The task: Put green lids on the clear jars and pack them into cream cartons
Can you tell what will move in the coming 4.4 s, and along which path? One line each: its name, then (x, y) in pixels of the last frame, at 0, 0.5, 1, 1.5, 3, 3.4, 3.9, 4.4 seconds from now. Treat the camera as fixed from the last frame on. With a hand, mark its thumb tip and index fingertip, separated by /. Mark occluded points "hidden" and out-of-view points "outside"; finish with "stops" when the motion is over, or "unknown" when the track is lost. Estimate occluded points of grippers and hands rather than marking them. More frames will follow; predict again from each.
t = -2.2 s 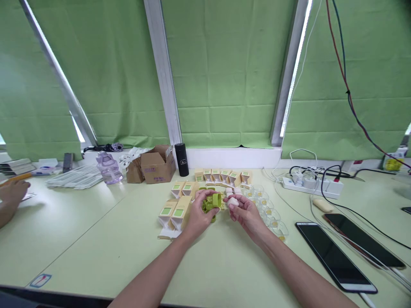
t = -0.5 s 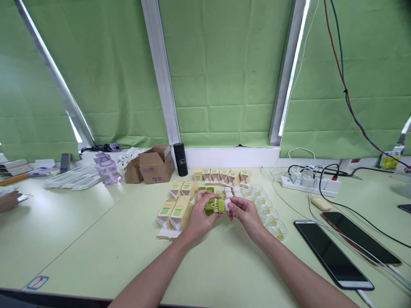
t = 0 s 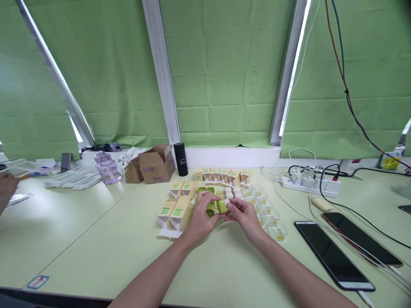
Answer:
green plastic lid: (221, 206) (223, 202) (224, 199) (221, 196) (224, 197) (223, 199) (222, 198) (219, 200)
left hand: (221, 213)/(221, 202) (219, 208)/(224, 195) (221, 208)/(221, 196) (220, 204)/(219, 193) (228, 201)/(231, 188) (228, 202)/(228, 192) (226, 202)/(227, 191) (229, 205)/(227, 190)
right hand: (226, 204)/(224, 203) (227, 203)/(224, 195) (228, 201)/(229, 197) (223, 208)/(227, 199) (232, 205)/(226, 196) (231, 208)/(225, 198) (231, 207)/(224, 197) (229, 208)/(220, 195)

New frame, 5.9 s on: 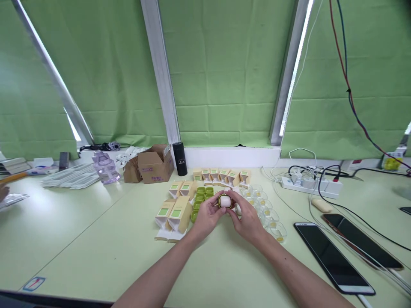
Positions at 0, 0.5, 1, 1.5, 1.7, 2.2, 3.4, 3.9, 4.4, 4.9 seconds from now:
green plastic lid: (223, 198) (225, 201) (225, 203) (225, 198) (223, 197) (218, 195) (213, 192) (210, 189) stops
white plastic insert: (225, 201) (228, 197) (228, 200) (228, 204) (226, 202) (222, 199) (219, 196) (213, 192) stops
clear jar with yellow spot: (277, 232) (277, 232) (277, 232) (277, 232) (277, 232) hidden (226, 225) (227, 201) (227, 197) (221, 201)
left hand: (230, 208)/(228, 190) (220, 201)/(220, 192) (221, 207)/(227, 196) (226, 201)/(225, 197) (225, 199)/(225, 201) (218, 194)/(220, 203) (215, 192)/(215, 196) (209, 189)/(210, 192) (208, 190)/(209, 191) (208, 190)/(207, 190)
right hand: (230, 208)/(227, 192) (229, 202)/(228, 193) (231, 196)/(227, 201) (235, 195)/(233, 209) (233, 197)/(231, 210) (261, 210)/(256, 211) (234, 232)/(226, 215) (228, 211)/(228, 197) (233, 196)/(234, 192) (227, 205)/(228, 195)

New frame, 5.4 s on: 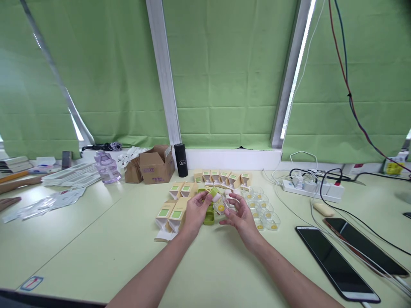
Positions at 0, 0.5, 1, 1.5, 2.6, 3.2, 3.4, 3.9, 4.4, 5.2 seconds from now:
green plastic lid: (213, 194) (217, 196) (218, 198) (219, 199) (220, 201) (223, 201) (223, 201) (226, 199) (228, 200) (224, 202)
white plastic insert: (216, 198) (220, 202) (220, 204) hidden hidden hidden hidden (228, 205) (228, 206) hidden
left hand: (213, 194)/(212, 193) (217, 197)/(215, 194) (218, 199)/(215, 194) (220, 202)/(216, 194) (220, 203)/(219, 196) (220, 206)/(219, 194) (222, 209)/(219, 195) (224, 211)/(220, 195) (225, 210)/(222, 196) (227, 210)/(221, 194)
right hand: (225, 210)/(230, 196) (226, 209)/(230, 196) (225, 210)/(226, 197) (224, 210)/(225, 198) (223, 212)/(225, 195) (226, 207)/(228, 194) (227, 206)/(228, 194) (234, 202)/(231, 194) (235, 203)/(231, 194) (229, 208)/(234, 192)

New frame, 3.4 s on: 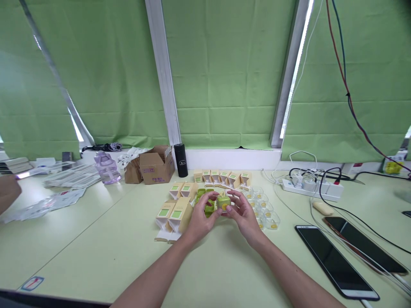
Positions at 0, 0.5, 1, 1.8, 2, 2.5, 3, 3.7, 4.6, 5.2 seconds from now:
green plastic lid: (223, 200) (226, 199) (227, 199) (224, 201) (224, 203) (223, 206) (227, 220) (228, 224) stops
clear jar with yellow spot: (223, 208) (227, 204) (228, 203) (225, 208) (225, 210) (225, 212) (227, 226) (228, 231) stops
left hand: (222, 208)/(219, 195) (223, 210)/(220, 194) (225, 210)/(221, 196) (227, 209)/(220, 194) (228, 211)/(223, 195) (227, 213)/(225, 200) (230, 230)/(230, 215) (231, 237)/(229, 221) (211, 189)/(209, 190) (216, 184)/(212, 189)
right hand: (227, 205)/(228, 193) (233, 202)/(230, 193) (235, 202)/(231, 194) (228, 207)/(234, 191) (226, 210)/(234, 192) (240, 198)/(241, 191) (241, 197)/(242, 193) (240, 197)/(241, 194) stops

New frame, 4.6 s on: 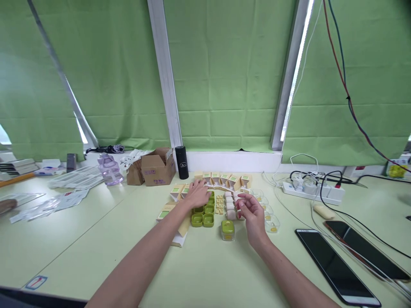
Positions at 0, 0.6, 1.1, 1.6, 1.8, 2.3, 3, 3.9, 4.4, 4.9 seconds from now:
cream carton with green label: (207, 177) (207, 177) (208, 172) (221, 165) (235, 179) (235, 186) (226, 203) (215, 201) (219, 194) (223, 196)
left hand: (211, 191)/(209, 193) (216, 186)/(212, 191) (208, 180)/(210, 175) (217, 203)/(220, 185) (221, 223)/(229, 204) (217, 220)/(225, 214) (219, 208)/(222, 193) (220, 210)/(214, 193) (219, 203)/(220, 191) (219, 202)/(216, 188)
right hand: (239, 200)/(239, 197) (238, 200)/(238, 197) (238, 199)/(238, 198) (236, 196)/(235, 193) (238, 191)/(236, 190) (236, 196)/(235, 188) (237, 208)/(231, 194) (245, 208)/(239, 199) (241, 210)/(236, 200) (235, 212)/(228, 198)

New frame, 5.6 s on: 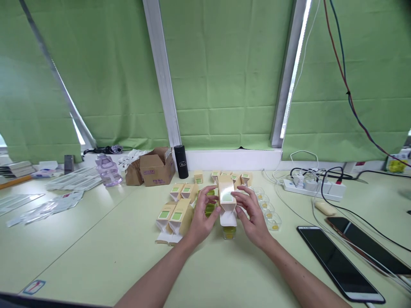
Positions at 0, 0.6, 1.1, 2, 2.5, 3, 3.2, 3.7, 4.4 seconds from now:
left hand: (221, 206)/(215, 188) (223, 208)/(221, 194) (223, 205)/(220, 194) (223, 206)/(222, 195) (226, 214)/(225, 191) (230, 220)/(224, 190) (228, 215)/(223, 191) (224, 210)/(219, 192) (222, 207)/(218, 194)
right hand: (238, 206)/(232, 195) (236, 207)/(230, 195) (235, 208)/(229, 195) (234, 207)/(230, 195) (236, 203)/(233, 193) (236, 203)/(233, 194) (235, 204)/(232, 195) (234, 207)/(230, 196) (232, 211)/(229, 197)

